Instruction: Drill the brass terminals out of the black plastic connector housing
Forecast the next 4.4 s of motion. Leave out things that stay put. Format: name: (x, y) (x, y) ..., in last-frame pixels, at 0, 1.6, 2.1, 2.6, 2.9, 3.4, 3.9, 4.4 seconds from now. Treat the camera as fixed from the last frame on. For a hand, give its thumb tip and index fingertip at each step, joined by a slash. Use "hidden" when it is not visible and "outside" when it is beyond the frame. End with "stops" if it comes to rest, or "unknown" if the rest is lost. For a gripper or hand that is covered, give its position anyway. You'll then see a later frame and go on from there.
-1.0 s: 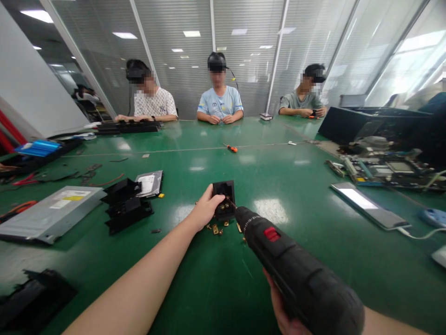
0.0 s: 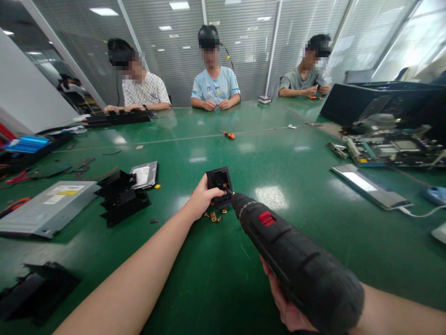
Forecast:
black cordless drill with red switch: (296, 259) hidden (289, 260) (286, 258) (288, 257) (293, 260) (301, 257) (301, 255)
left hand: (224, 193)/(222, 178) (212, 171)/(221, 177) (212, 171)/(220, 177) (225, 189)/(222, 177) (221, 195)/(222, 178) (219, 197)/(223, 179) (221, 197)/(223, 179) (221, 193)/(222, 177)

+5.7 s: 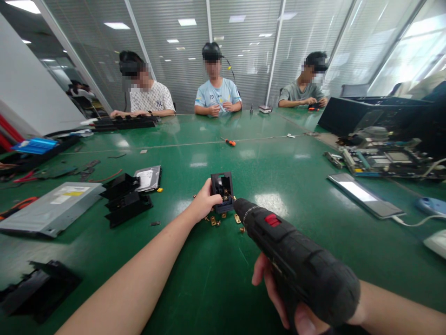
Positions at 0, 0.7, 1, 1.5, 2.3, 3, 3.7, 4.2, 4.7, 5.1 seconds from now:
left hand: (222, 199)/(224, 183) (222, 198)/(224, 183) (223, 198)/(224, 182) (223, 199)/(223, 183) (227, 194)/(224, 182) (225, 200)/(224, 183) (225, 195)/(224, 184) stops

